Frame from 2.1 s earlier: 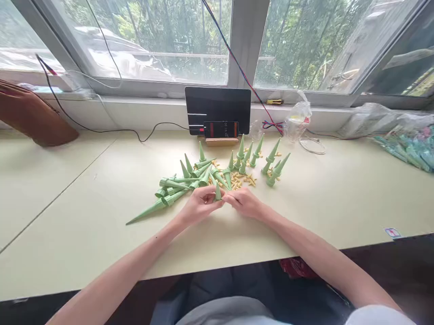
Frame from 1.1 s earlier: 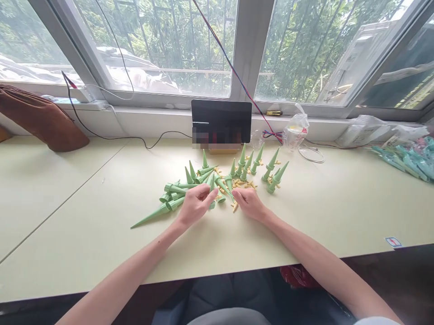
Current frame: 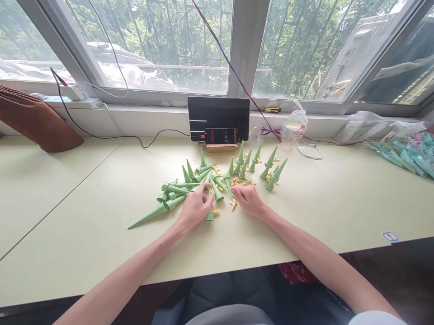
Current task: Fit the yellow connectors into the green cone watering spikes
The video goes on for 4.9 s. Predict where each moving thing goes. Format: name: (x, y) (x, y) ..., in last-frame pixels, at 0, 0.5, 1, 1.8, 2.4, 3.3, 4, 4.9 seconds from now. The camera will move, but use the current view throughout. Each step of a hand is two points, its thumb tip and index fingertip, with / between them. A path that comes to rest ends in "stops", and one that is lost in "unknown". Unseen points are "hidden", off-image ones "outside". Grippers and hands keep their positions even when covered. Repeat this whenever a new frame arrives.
green cone spike with yellow connector: (210, 208) (212, 211) (218, 211) (236, 189) (256, 178) (252, 178) (253, 176) hidden
left hand: (215, 194)/(214, 190) (216, 199)/(214, 190) (217, 198)/(217, 190) (214, 193)/(215, 187) (220, 198)/(221, 197) (221, 199)/(222, 200) stops
right hand: (232, 189)/(243, 198) (228, 193)/(239, 201) (221, 206)/(218, 198) (236, 191)/(239, 190) (256, 176)/(255, 180) (255, 175)/(253, 176) (259, 174)/(259, 163) (251, 184)/(245, 182)

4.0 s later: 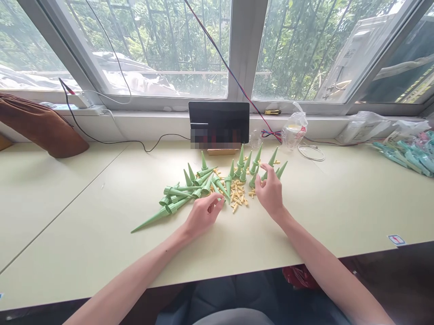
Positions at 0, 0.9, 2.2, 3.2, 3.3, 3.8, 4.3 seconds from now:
green cone spike with yellow connector: (254, 179) hidden (262, 189) stops
left hand: (222, 201)/(223, 204) (222, 202)/(224, 205) (223, 204)/(224, 206) (223, 206)/(210, 217) (223, 206)/(210, 217) (225, 211)/(217, 222) (225, 211)/(218, 222)
right hand: (260, 176)/(260, 165) (253, 186)/(247, 184) (235, 198)/(232, 198) (225, 200)/(236, 208) (225, 197)/(232, 206) (223, 199)/(220, 201) (222, 202)/(221, 201)

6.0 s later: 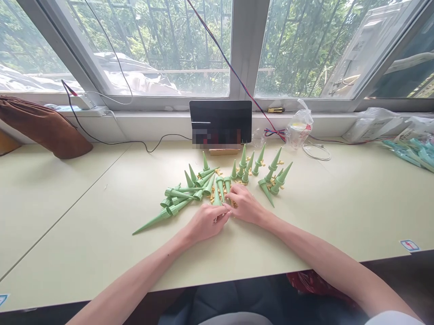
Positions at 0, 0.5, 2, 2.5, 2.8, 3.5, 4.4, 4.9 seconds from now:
left hand: (228, 213)/(219, 223) (227, 213)/(219, 223) (221, 201)/(224, 192) (219, 201)/(226, 195) (218, 201)/(226, 196) (211, 189)/(214, 184) (200, 186)/(203, 187) (200, 185)/(204, 188)
right hand: (224, 203)/(228, 204) (227, 200)/(228, 205) (228, 200)/(230, 206) (226, 207)/(230, 215) (225, 211)/(229, 218) (226, 209)/(226, 215) (207, 238)/(207, 218) (210, 228)/(214, 215)

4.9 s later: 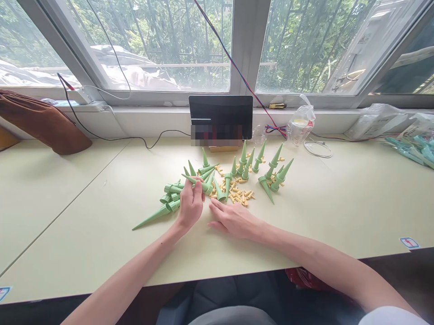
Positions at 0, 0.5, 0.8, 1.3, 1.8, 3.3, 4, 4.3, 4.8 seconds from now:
green cone watering spike: (200, 184) (214, 193) (220, 203) stops
left hand: (199, 181)/(203, 184) (217, 191)/(217, 191) (225, 205)/(222, 211) (226, 211)/(221, 213) (223, 212)/(228, 210) (223, 213)/(216, 217) stops
right hand: (210, 224)/(213, 211) (235, 188)/(236, 195) (233, 190)/(231, 193) (234, 190)/(232, 193) (234, 192)/(234, 196) (232, 202)/(236, 202) (233, 200)/(235, 202) (234, 198)/(236, 201) (235, 196)/(235, 199)

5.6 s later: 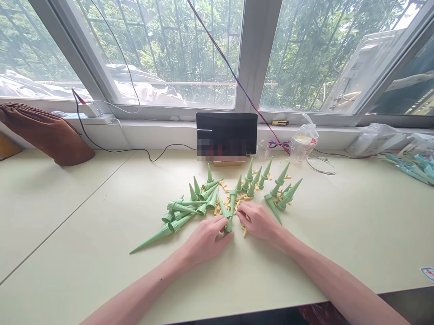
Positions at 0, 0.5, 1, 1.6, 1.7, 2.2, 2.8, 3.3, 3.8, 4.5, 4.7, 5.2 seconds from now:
green cone watering spike: (228, 220) (225, 220) (216, 209) (217, 209) (217, 208) (218, 208) (219, 209) (221, 211) (222, 211) (224, 211) stops
small yellow connector: (237, 211) (236, 211) (236, 211) (236, 210) (235, 210) (234, 212) (233, 213) (229, 218) stops
left hand: (228, 232)/(222, 238) (229, 229)/(228, 230) (223, 214)/(224, 216) (222, 210)/(224, 213) (222, 210)/(225, 212) (222, 208)/(224, 214) (223, 208)/(220, 220) (224, 210)/(218, 223) (226, 211)/(218, 224) (227, 214)/(218, 226) (227, 215)/(216, 225) (229, 218)/(227, 222)
right hand: (240, 212)/(240, 219) (240, 212)/(240, 218) (241, 211)/(237, 214) (241, 213)/(234, 214) (240, 213)/(234, 216) (239, 214)/(236, 218) (240, 217)/(234, 216) (237, 221)/(229, 219) stops

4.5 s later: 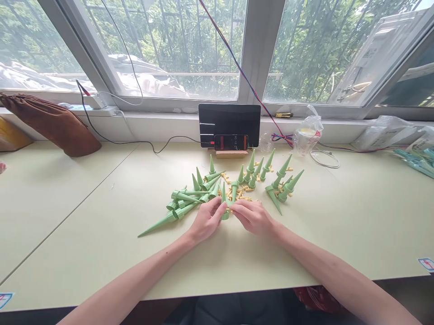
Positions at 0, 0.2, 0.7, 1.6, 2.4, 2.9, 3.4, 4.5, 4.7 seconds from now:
small yellow connector: (229, 209) (230, 211) (232, 208) (235, 206) stops
left hand: (228, 204)/(219, 214) (228, 205)/(217, 214) (230, 207)/(227, 211) (229, 209)/(232, 201) (226, 209)/(236, 203) (228, 209)/(234, 202) (231, 211)/(230, 203) stops
right hand: (236, 212)/(230, 212) (235, 213)/(230, 212) (237, 210)/(231, 210) (237, 208)/(235, 208) (236, 210)/(239, 214) (235, 210)/(244, 216) (238, 207)/(248, 214) (238, 209)/(235, 212) (239, 209)/(234, 210)

